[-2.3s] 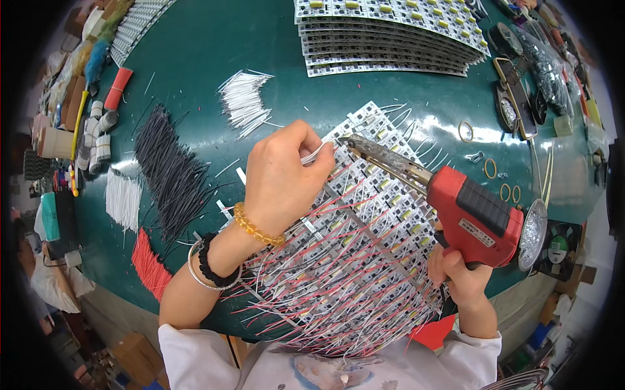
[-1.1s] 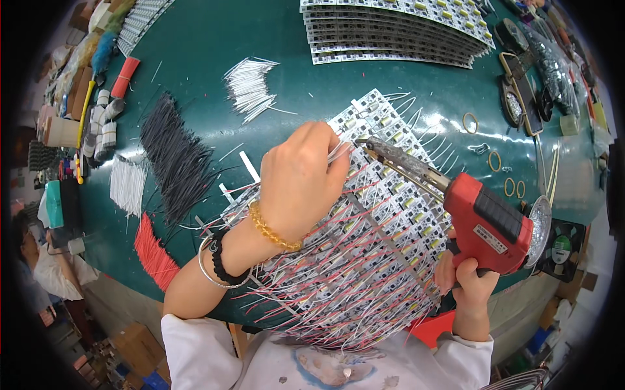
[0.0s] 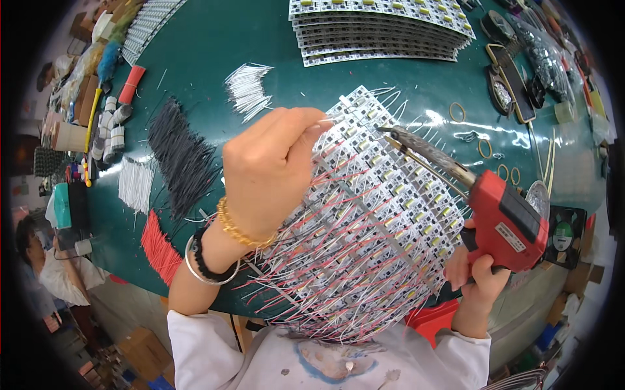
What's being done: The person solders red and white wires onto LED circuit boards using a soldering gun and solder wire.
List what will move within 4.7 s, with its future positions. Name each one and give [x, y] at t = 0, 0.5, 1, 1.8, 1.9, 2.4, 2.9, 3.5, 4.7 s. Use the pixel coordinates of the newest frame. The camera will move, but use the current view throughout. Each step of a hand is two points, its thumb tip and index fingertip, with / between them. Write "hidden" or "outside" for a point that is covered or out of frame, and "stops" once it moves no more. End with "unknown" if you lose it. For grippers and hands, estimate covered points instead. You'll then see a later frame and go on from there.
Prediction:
red soldering gun: [492, 208] [470, 215] [467, 210] [469, 215] [466, 214] [496, 233] [464, 216] [464, 213] [486, 241]
small bunch of white wires: [323, 122] [336, 159] [333, 160] [339, 161] [340, 162] [296, 142] [336, 164] [336, 164] [343, 170]
left hand: [323, 125]/[313, 128] [346, 156]/[333, 157] [343, 155]/[332, 157] [345, 161]/[334, 160] [345, 159]/[334, 160] [318, 135]/[306, 140] [348, 157]/[332, 161] [348, 157]/[332, 161] [351, 163]/[339, 166]
right hand: [489, 258]/[472, 218] [458, 271]/[456, 240] [454, 264]/[453, 242] [448, 269]/[446, 253] [451, 267]/[449, 247] [481, 283]/[475, 241] [445, 269]/[448, 244] [443, 266]/[447, 246] [474, 293]/[475, 246]

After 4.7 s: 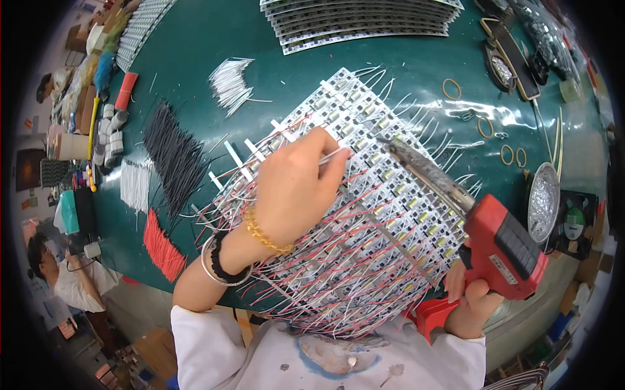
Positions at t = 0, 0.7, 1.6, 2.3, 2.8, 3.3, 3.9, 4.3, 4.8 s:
red soldering gun: [489, 230] [467, 217] [474, 220] [497, 236] [497, 244] [483, 236] [483, 239] [487, 243] [507, 256]
small bunch of white wires: [329, 157] [346, 163] [338, 166] [326, 162] [338, 178] [342, 185] [348, 188] [347, 188] [339, 183]
left hand: [337, 150]/[324, 153] [344, 162]/[336, 162] [346, 163]/[333, 163] [337, 159]/[325, 159] [358, 171]/[349, 174] [354, 176]/[344, 180] [359, 178]/[349, 182] [358, 178]/[345, 183] [356, 176]/[342, 180]
right hand: [474, 289]/[479, 236] [454, 274]/[463, 224] [450, 279]/[459, 233] [491, 287]/[476, 240] [487, 300]/[477, 248] [475, 287]/[470, 243] [469, 305]/[470, 256] [478, 297]/[476, 249] [491, 306]/[481, 253]

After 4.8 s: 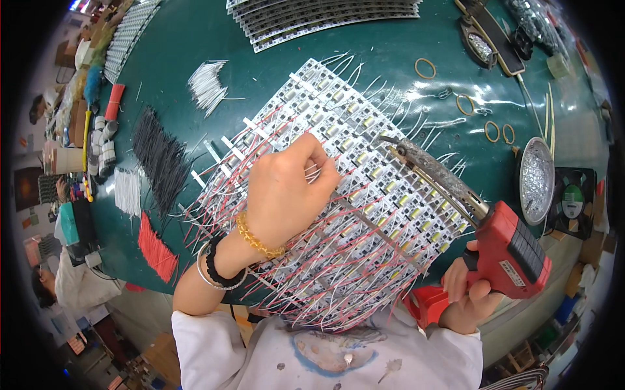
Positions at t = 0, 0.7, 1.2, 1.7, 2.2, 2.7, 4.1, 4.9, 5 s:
red soldering gun: [500, 236] [484, 238] [474, 239] [479, 251] [492, 256] [495, 266] [481, 269] [483, 280] [477, 277]
small bunch of white wires: [313, 171] [331, 177] [339, 183] [333, 181] [314, 178] [357, 192] [333, 209] hidden hidden
left hand: [331, 163]/[317, 168] [344, 171]/[334, 172] [339, 177]/[337, 177] [346, 174]/[340, 176] [331, 173]/[323, 176] [362, 191]/[353, 192] [346, 192]/[344, 193] [372, 203]/[369, 202] [369, 201]/[369, 201]
right hand: [485, 292]/[472, 235] [477, 292]/[465, 237] [470, 289]/[461, 253] [472, 308]/[466, 251] [479, 306]/[470, 250] [475, 316]/[472, 261] [467, 319]/[456, 265] [458, 332]/[453, 278] [452, 328]/[453, 278]

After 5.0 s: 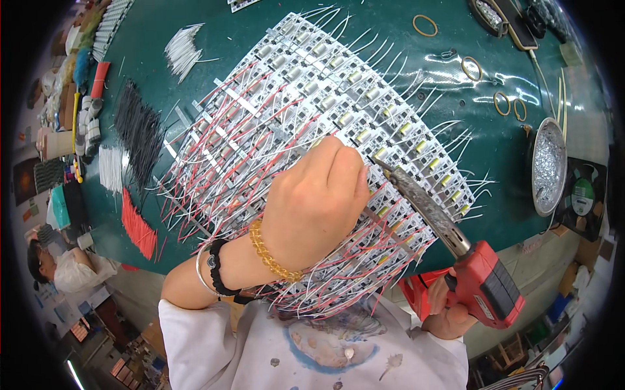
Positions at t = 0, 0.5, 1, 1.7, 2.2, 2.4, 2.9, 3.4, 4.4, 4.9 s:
red soldering gun: [478, 269] [483, 275] [498, 250] [500, 247] [500, 259] [496, 274] [482, 283] [479, 281] [486, 300] [475, 293]
small bunch of white wires: hidden hidden hidden hidden [126, 124] [219, 196] [354, 195] [361, 193] [377, 210] [389, 204]
left hand: [355, 171]/[354, 171] [357, 173]/[348, 182] [351, 179]/[348, 173] [119, 152]/[116, 156] [126, 134]/[128, 136] [262, 176]/[254, 175] [366, 188]/[354, 196] [362, 189]/[356, 200] [378, 206]/[371, 215] [378, 213]/[370, 215]
right hand: [445, 325]/[450, 267] [460, 301]/[439, 302] [479, 294]/[478, 243] [481, 267]/[477, 217] [479, 294]/[478, 248] [471, 319]/[471, 258] [459, 330]/[459, 279] [456, 315]/[443, 304] [457, 346]/[456, 289] [448, 318]/[446, 320]

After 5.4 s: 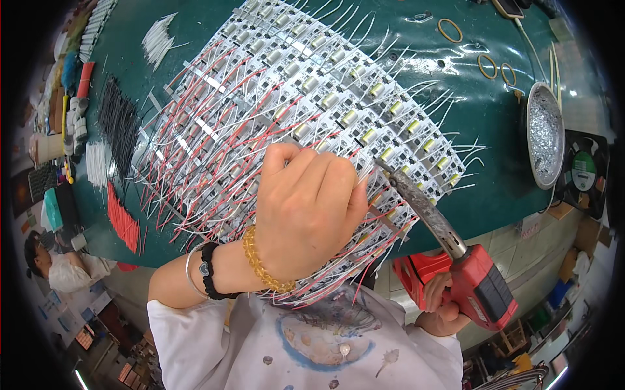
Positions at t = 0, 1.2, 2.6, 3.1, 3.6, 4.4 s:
red soldering gun: [474, 272] [473, 282] [481, 294] [477, 292] [477, 299] [486, 297]
small bunch of white wires: [365, 177] [366, 199] [393, 205] [384, 210] [382, 211] [383, 205]
left hand: [355, 184]/[344, 188] [366, 198]/[355, 208] [380, 212]/[375, 217] [378, 210]/[374, 217] [376, 211]/[368, 220] [379, 205]/[377, 211]
right hand: [450, 289]/[442, 292] [437, 311]/[439, 311] [449, 344]/[451, 286] [446, 331]/[445, 306] [434, 323]/[445, 321] [461, 322]/[456, 312]

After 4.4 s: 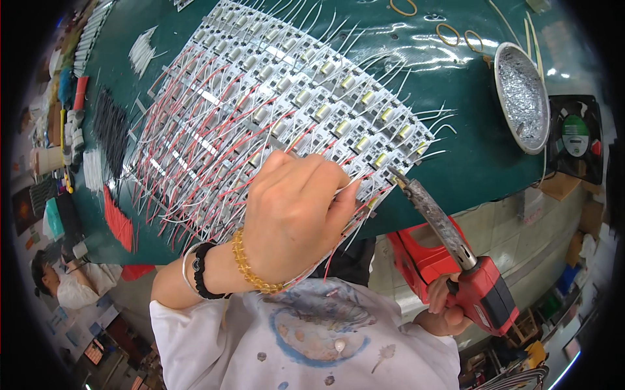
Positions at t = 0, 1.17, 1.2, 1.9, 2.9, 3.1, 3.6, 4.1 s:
red soldering gun: [479, 282] [479, 296] [479, 293] [478, 291] hidden hidden hidden outside
small bunch of white wires: [350, 184] [385, 195] [383, 195] [384, 193] hidden hidden hidden hidden
left hand: [346, 185]/[342, 190] [368, 204]/[357, 209] [370, 204]/[358, 210] [367, 202]/[364, 206] [104, 125]/[101, 127] [114, 97]/[111, 96] [103, 102]/[99, 111] [128, 73]/[128, 81]
right hand: [454, 310]/[448, 299] [443, 328]/[444, 312] [438, 324]/[441, 322] [447, 337]/[449, 284] unknown

